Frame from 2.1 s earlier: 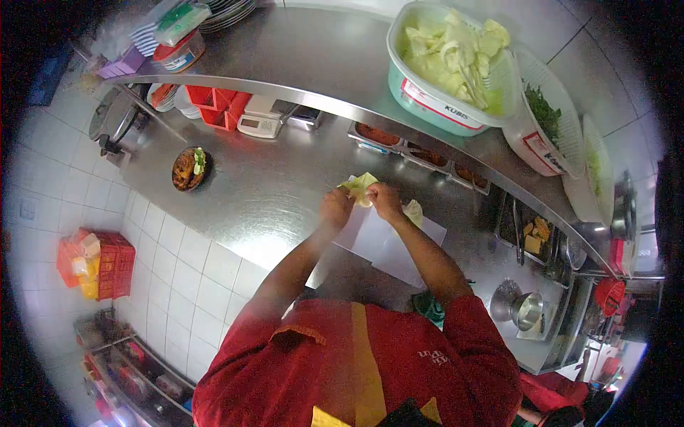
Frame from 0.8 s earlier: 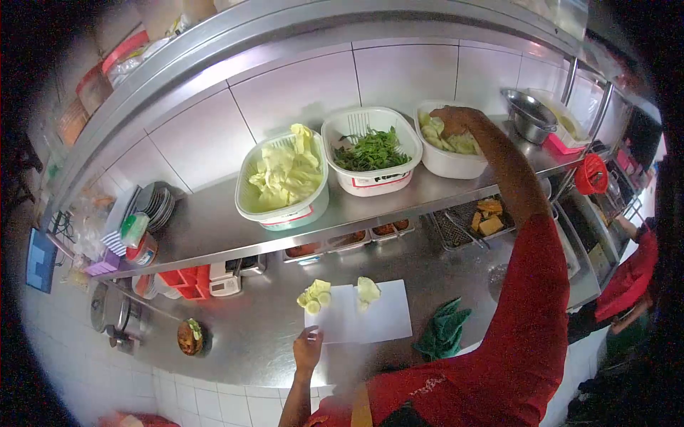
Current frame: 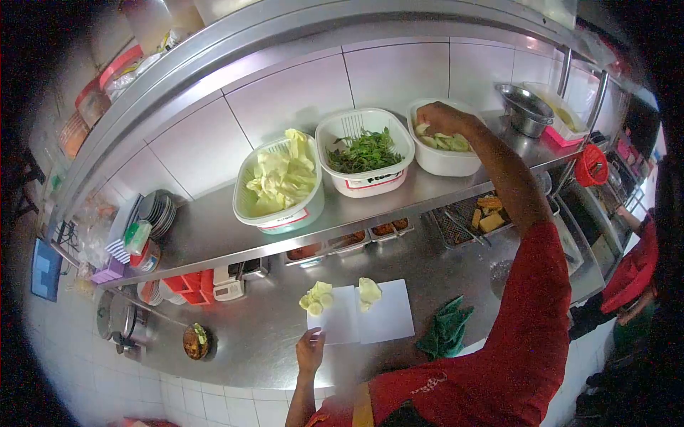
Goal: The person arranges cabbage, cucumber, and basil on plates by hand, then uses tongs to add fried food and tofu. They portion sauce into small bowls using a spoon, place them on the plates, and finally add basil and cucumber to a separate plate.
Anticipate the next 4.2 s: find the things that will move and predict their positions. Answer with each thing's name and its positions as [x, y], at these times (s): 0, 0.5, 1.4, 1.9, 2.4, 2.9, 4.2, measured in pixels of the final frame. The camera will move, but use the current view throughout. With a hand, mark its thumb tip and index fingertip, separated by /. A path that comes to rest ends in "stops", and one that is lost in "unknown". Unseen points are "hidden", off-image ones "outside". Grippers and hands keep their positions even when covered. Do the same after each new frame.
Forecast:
basil sprig: hidden hidden hidden hidden hidden [368, 129] [375, 101]
cucumber slice: [422, 129] [398, 257] [366, 300] stops
cucumber slice: [424, 128] [406, 251] [376, 296] stops
left hand: [323, 332]/[319, 327] [352, 299]/[360, 288] [361, 296]/[358, 301] [362, 293]/[353, 293] [339, 332]/[338, 328] [321, 342]/[322, 338] [317, 337]/[320, 333]
right hand: [431, 133]/[423, 121] [407, 248]/[401, 237] [375, 290]/[378, 287] [373, 290]/[374, 284] [370, 157]/[363, 147] [363, 124]/[368, 123] [365, 79]/[368, 84]

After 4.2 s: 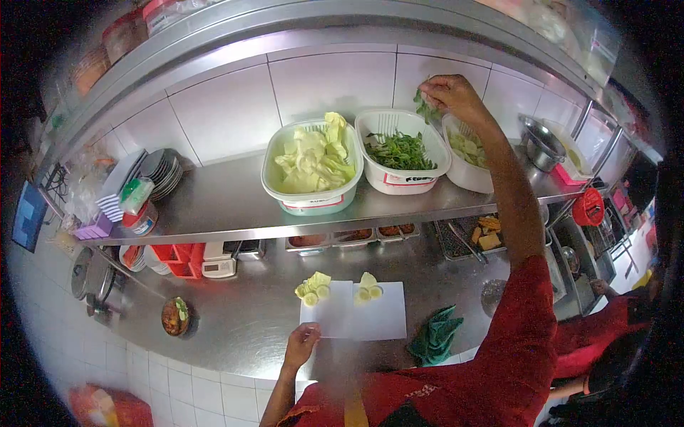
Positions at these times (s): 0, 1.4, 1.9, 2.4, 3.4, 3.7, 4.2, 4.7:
basil sprig: [427, 107] [413, 159] [359, 278] [356, 306] [360, 287] [361, 284] stops
left hand: [317, 329]/[318, 325] [318, 321]/[319, 318] [338, 284]/[340, 267] [347, 289]/[359, 291] [367, 299]/[357, 286] stops
right hand: [424, 84]/[423, 89] [410, 153]/[406, 151] [359, 264]/[350, 265] [357, 286]/[344, 283] [376, 279]/[376, 279] [371, 282]/[372, 280] [366, 283]/[366, 283] [362, 272]/[360, 271]

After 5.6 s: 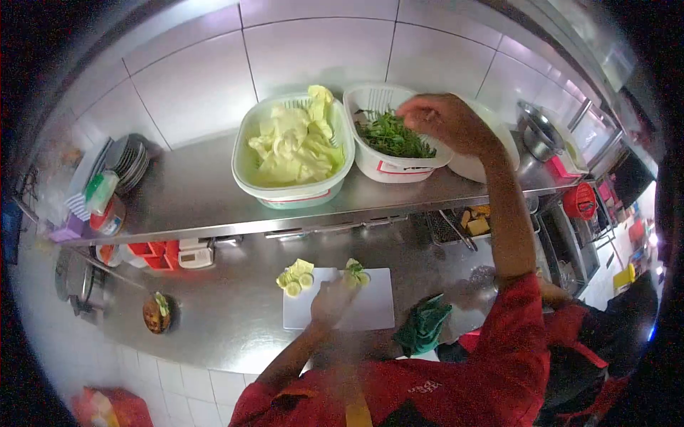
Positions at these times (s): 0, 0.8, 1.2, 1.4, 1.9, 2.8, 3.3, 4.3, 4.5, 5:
basil sprig: hidden [404, 92] [409, 82] [409, 85] [375, 226] [303, 281] [300, 279] [302, 272] [290, 275] [290, 275]
left hand: [354, 290]/[346, 277] [307, 311]/[298, 301] [303, 311]/[295, 301] [301, 310]/[294, 302] [292, 301]/[281, 290] [295, 300]/[282, 288] [295, 294]/[280, 281] [299, 294]/[284, 281] [299, 291]/[283, 282] [282, 324]/[278, 323]
right hand: [409, 122]/[403, 114] [424, 81]/[427, 78] [428, 63]/[431, 60] [431, 67]/[433, 66] [363, 212]/[368, 204] [290, 272]/[293, 271] [284, 270]/[287, 267] [304, 270]/[304, 265] [309, 281]/[309, 274] [478, 329]/[452, 317]

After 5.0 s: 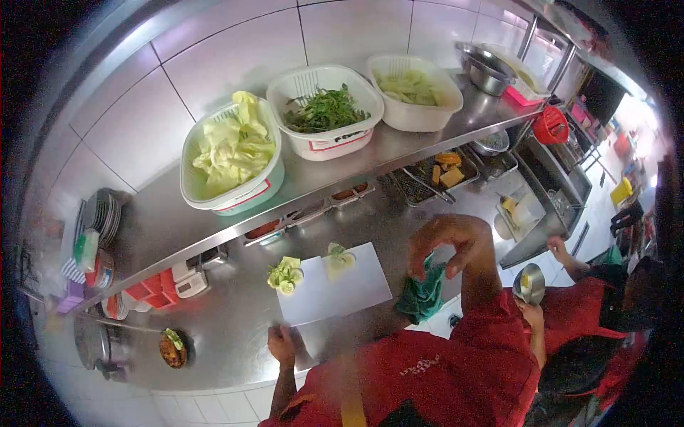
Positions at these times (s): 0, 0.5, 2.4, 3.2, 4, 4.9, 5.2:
black square plate: [214, 259] [214, 259] [219, 261] [173, 299] [167, 323] [167, 332] [172, 330]
metal tongs: hidden hidden hidden [202, 310] hidden [179, 292] [190, 282]
white digital kitchen scale: [189, 282] [189, 282] [189, 282] hidden [179, 287] [176, 288] [172, 286]
left hand: [284, 324]/[280, 324] [296, 337]/[295, 335] [192, 270]/[193, 260] [170, 317]/[172, 316] [165, 344]/[167, 341] [167, 353]/[167, 352] [170, 351]/[170, 350]
right hand: [453, 281]/[421, 274] [379, 246]/[385, 248] [262, 248]/[266, 244] [199, 306]/[187, 286] [184, 279]/[185, 267] [182, 278]/[171, 275] [198, 279]/[187, 266]

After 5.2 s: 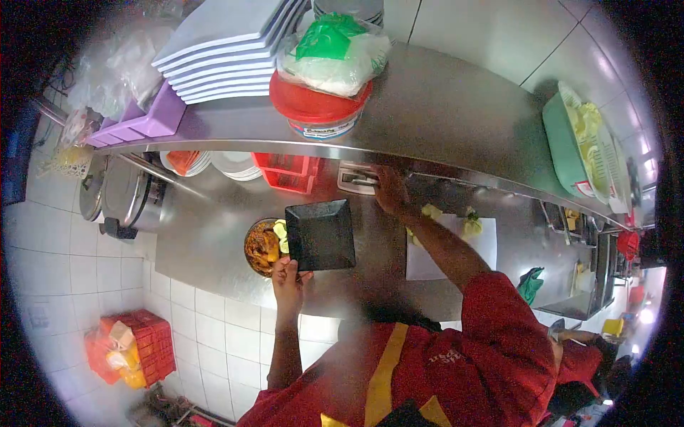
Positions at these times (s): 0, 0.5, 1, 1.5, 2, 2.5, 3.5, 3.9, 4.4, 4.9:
black square plate: [320, 235] [314, 241] [316, 240] [347, 209] [369, 167] [368, 165] [360, 163] stops
metal tongs: [363, 179] [370, 204] [369, 206] [388, 209] [373, 207] [370, 204] [374, 205] [394, 175] [448, 169] [444, 170]
left hand: [292, 261]/[292, 258] [286, 264]/[287, 261] [286, 261]/[288, 260] [313, 231]/[312, 227] [344, 155]/[344, 152] [338, 180]/[338, 178] [354, 243]/[352, 241] stops
right hand: [375, 182]/[373, 160] [384, 212]/[383, 184] [383, 210]/[380, 182] [397, 217]/[391, 195] [386, 211]/[384, 183] [383, 210]/[384, 184] [389, 215]/[384, 183] [404, 194]/[408, 174] [429, 149]/[439, 136] [439, 155]/[449, 142]

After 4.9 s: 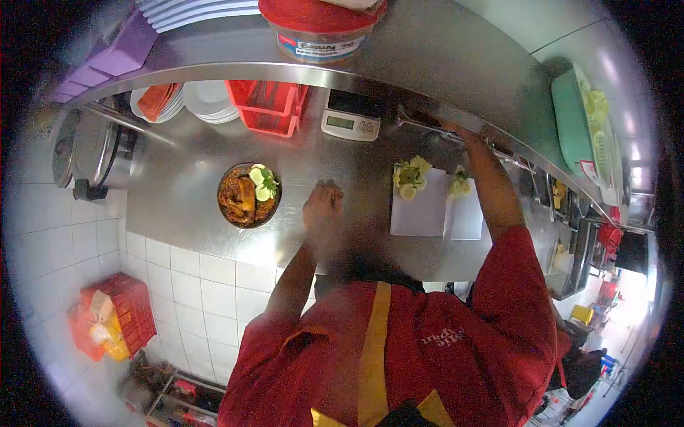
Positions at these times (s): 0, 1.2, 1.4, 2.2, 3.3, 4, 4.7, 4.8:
metal tongs: [438, 124] [426, 105] [436, 114] [412, 113] [420, 109] [434, 115] [469, 152] [473, 157]
left hand: [336, 189]/[332, 187] [335, 192]/[331, 189] [337, 192]/[333, 190] [337, 192]/[331, 190] [338, 190]/[333, 189] [337, 191]/[332, 189] [334, 111]/[331, 104] [339, 103]/[339, 94]
right hand: [435, 108]/[446, 97] [429, 105]/[428, 98] [435, 112]/[433, 103] [417, 93]/[424, 85] [421, 106]/[428, 100] [437, 113]/[448, 107] [470, 161]/[480, 149] [475, 167]/[483, 159]

